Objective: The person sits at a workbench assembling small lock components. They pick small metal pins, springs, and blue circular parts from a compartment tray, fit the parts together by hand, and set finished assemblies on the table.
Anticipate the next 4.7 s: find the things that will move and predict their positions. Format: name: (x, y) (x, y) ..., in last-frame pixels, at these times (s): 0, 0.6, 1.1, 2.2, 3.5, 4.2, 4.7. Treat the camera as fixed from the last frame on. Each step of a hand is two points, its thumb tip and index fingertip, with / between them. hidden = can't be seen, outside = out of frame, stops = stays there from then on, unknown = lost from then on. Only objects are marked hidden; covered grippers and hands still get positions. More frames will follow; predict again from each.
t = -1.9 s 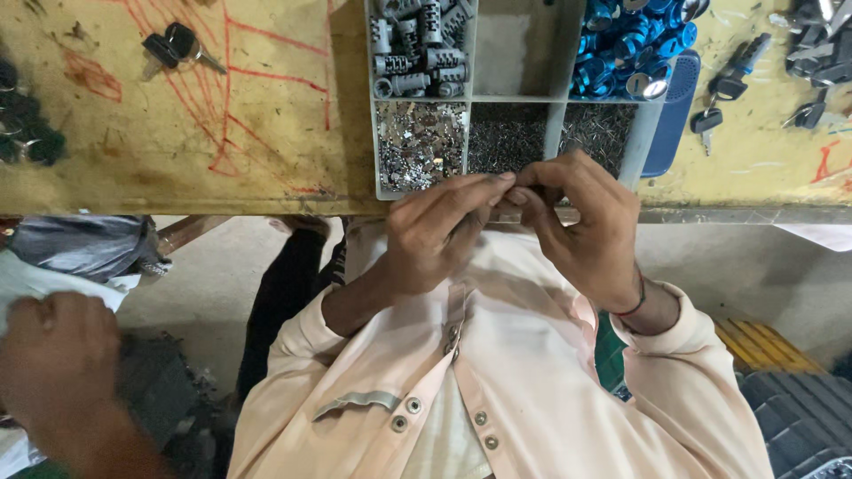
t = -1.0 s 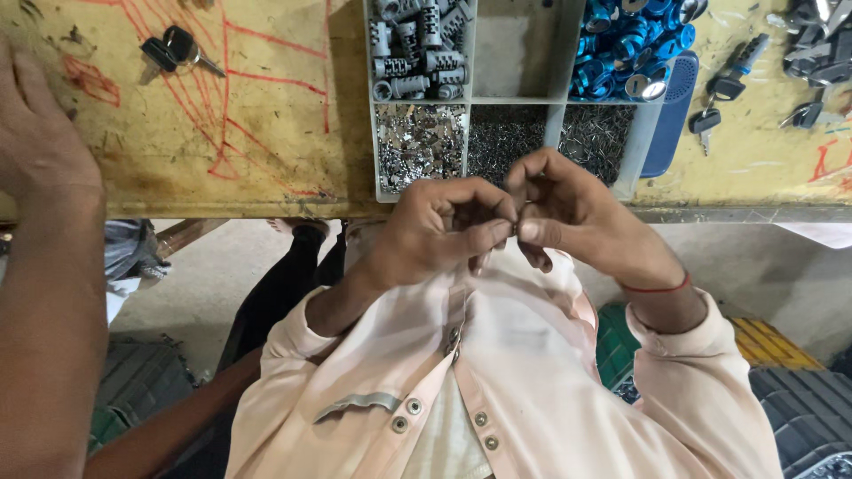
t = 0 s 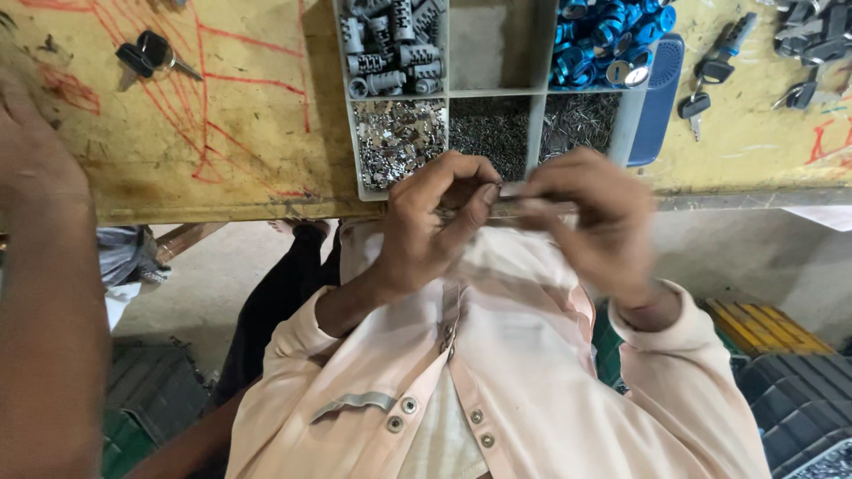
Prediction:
grey slotted lock cylinder: hidden hidden hidden (504, 174) (507, 194) (509, 196) (487, 194)
blue round lock cap: hidden hidden hidden hidden (649, 97) (556, 157) (498, 194)
left hand: (492, 193)/(489, 181) (490, 200)/(498, 187) (486, 192)/(507, 189) (476, 186)/(478, 188) (500, 218)/(512, 201) (504, 220)/(502, 178) (486, 202)/(496, 174)
right hand: (521, 194)/(530, 180) (520, 193)/(517, 191) (513, 192)/(516, 176) (519, 180)/(502, 154) (635, 108)/(642, 90) (506, 209)/(513, 171) (691, 129)/(727, 115)

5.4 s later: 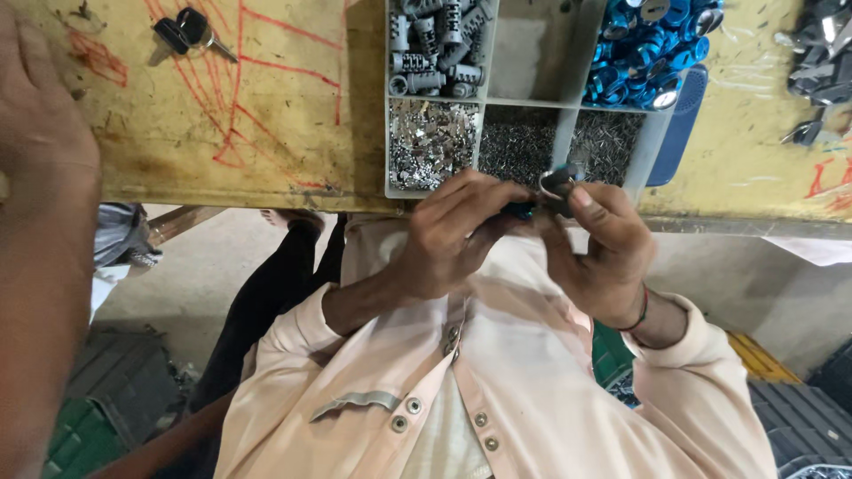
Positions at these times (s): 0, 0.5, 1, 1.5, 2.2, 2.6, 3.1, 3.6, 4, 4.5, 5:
black-headed keys with blue-capped lock cylinder: (559, 189) (572, 244) hidden hidden hidden hidden hidden hidden hidden hidden hidden
left hand: (514, 212)/(517, 179) (495, 227)/(489, 222) (435, 173)/(430, 165) (497, 200)/(503, 185) (506, 185)/(505, 169) (507, 203)/(517, 184) (507, 210)/(514, 204) (507, 200)/(515, 193) (513, 200)/(516, 198) (515, 206)/(514, 201) (511, 197)/(522, 190)
right hand: (537, 221)/(580, 186) (576, 309)/(555, 226) (507, 168)/(518, 157) (533, 179)/(528, 175) (538, 173)/(539, 169) (532, 182)/(537, 177) (532, 208)/(525, 182) (600, 176)/(614, 176) (589, 158)/(602, 156) (619, 157)/(629, 156) (537, 205)/(552, 199)

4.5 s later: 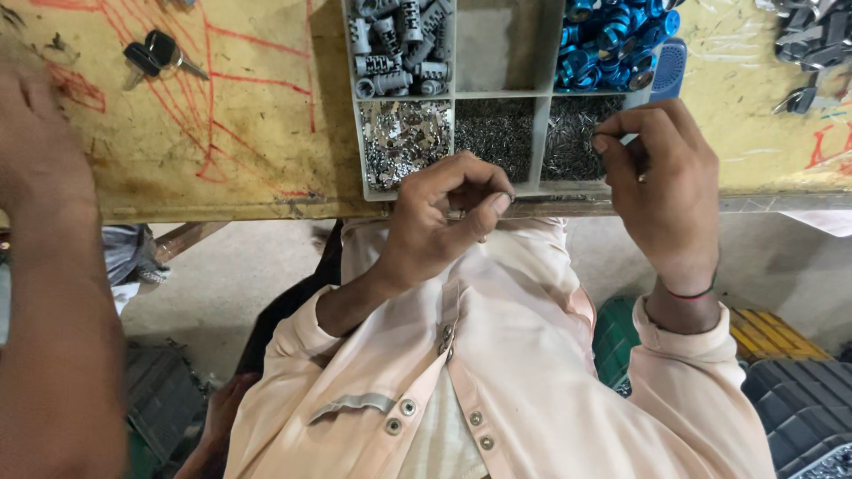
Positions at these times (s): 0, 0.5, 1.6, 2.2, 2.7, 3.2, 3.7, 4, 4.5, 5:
grey slotted lock cylinder: hidden hidden (487, 94) (502, 188) (495, 198) (509, 202) (520, 196) (524, 197) (499, 192) (475, 188)
blue round lock cap: hidden hidden hidden hidden hidden hidden (670, 60) (661, 98) (518, 211) (489, 185)
tiny metal lock shutter: (511, 198) (512, 190) (476, 197) (488, 189) hidden hidden hidden hidden hidden hidden
left hand: (502, 200)/(501, 195) (496, 191)/(508, 183) (461, 196)/(470, 192) (485, 190)/(478, 192) (493, 196)/(475, 195) (497, 213)/(502, 200) (510, 215)/(514, 205) (509, 215)/(519, 205) (509, 227)/(519, 209) (491, 195)/(496, 169)
right hand: (608, 142)/(618, 140) (526, 197)/(540, 190) (493, 107)/(509, 90) (516, 182)/(510, 167) (516, 189)/(506, 181) (633, 100)/(647, 82) (674, 69)/(680, 64) (658, 110)/(656, 100) (532, 212)/(543, 190) unknown

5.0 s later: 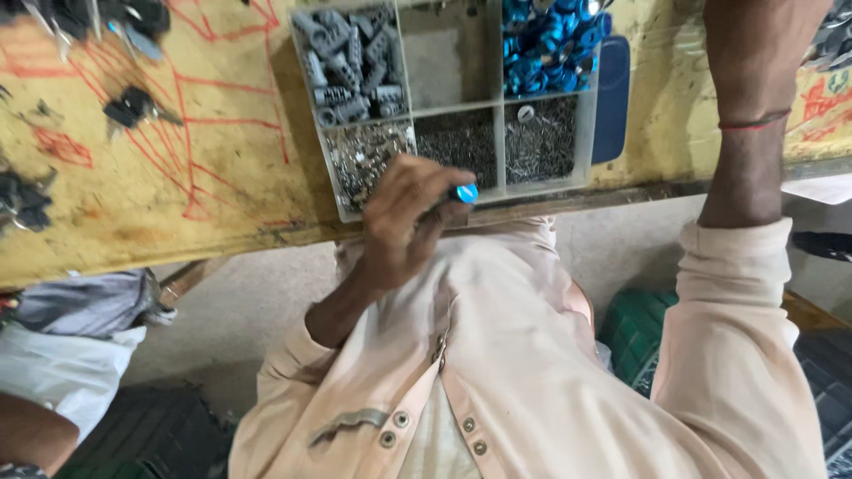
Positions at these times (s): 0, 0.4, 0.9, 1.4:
grey slotted lock cylinder: (453, 197) (476, 200) hidden hidden
blue round lock cap: (466, 193) (488, 200) (483, 206) hidden
left hand: (470, 202)/(469, 176) (480, 209)/(483, 182) (465, 217)/(476, 181) (478, 239)/(487, 201)

